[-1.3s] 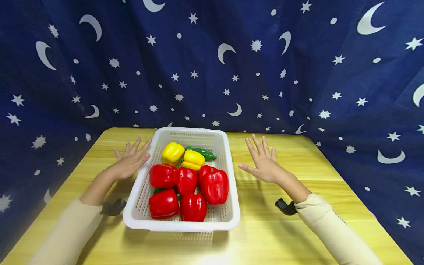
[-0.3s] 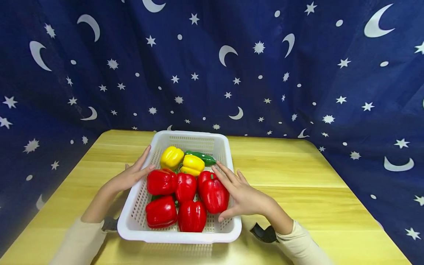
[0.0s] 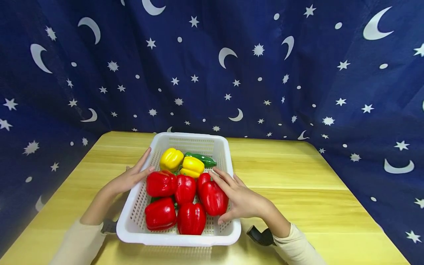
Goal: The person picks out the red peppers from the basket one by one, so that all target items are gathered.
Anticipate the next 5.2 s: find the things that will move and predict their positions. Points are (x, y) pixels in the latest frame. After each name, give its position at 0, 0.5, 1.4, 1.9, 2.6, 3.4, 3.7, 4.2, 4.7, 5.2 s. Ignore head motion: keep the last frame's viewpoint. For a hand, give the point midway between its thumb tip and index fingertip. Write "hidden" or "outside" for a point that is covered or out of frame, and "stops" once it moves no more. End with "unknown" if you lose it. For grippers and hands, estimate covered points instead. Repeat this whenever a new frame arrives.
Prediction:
red bell pepper: (213, 198) (214, 198) (224, 164) (237, 151) (246, 148) (243, 156) (242, 158) stops
right hand: (217, 199) (217, 201) (227, 166) (240, 152) (249, 149) (246, 157) (245, 159) (244, 162) (244, 160) (244, 154)

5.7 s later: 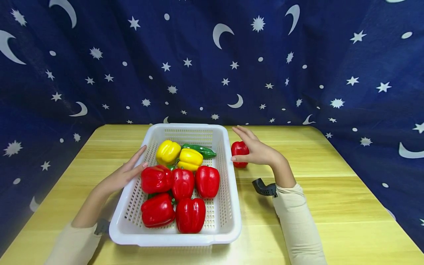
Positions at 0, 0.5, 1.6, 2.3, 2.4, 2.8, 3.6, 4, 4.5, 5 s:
red bell pepper: (207, 181) (207, 181) (207, 181) (204, 182) (204, 182) (204, 181) (218, 156) (235, 144) (256, 134) (266, 134)

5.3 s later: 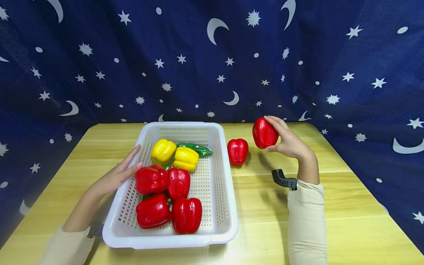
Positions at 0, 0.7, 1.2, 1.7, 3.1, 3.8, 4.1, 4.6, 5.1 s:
red bell pepper: (265, 133) (266, 137) (265, 142) (263, 147) (264, 150) stops
right hand: (271, 134) (273, 138) (271, 142) (268, 147) (271, 147) (272, 145) (272, 140) (264, 136) (226, 123)

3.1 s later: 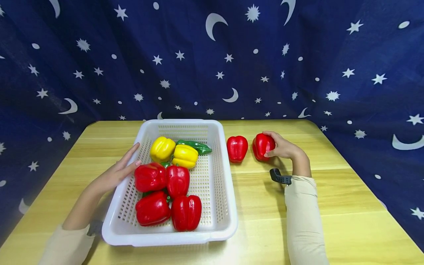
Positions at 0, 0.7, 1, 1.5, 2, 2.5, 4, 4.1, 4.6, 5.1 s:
red bell pepper: (150, 177) (150, 177) (150, 177) (150, 177) (150, 177) (150, 177) (148, 179) (148, 179) (153, 171) (169, 162)
right hand: (270, 144) (272, 142) (272, 137) (263, 133) (225, 120) (171, 132) (150, 180) (150, 179) (155, 171) (172, 162)

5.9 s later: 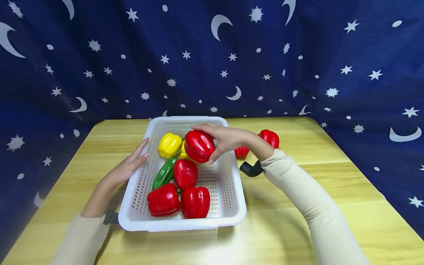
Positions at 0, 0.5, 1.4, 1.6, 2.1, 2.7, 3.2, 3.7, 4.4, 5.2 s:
red bell pepper: (199, 146) (222, 137) (274, 132) (280, 133) (291, 132) (298, 135) (297, 138) (294, 141) stops
right hand: (204, 146) (228, 137) (281, 132) (287, 132) (300, 132) (307, 135) (304, 138) (302, 141) stops

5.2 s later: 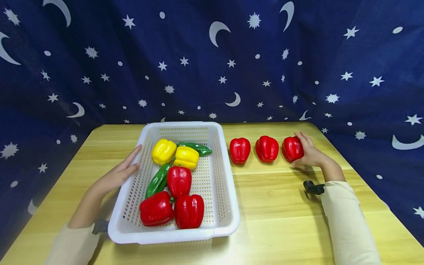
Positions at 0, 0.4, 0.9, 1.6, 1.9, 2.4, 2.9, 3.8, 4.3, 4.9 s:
red bell pepper: (179, 181) (179, 181) (179, 181) (179, 181) (179, 181) (179, 181) (176, 181) (176, 178) (179, 174) (187, 169)
right hand: (301, 148) (297, 145) (273, 136) (210, 150) (196, 164) (185, 180) (181, 182) (179, 179) (183, 174) (192, 169)

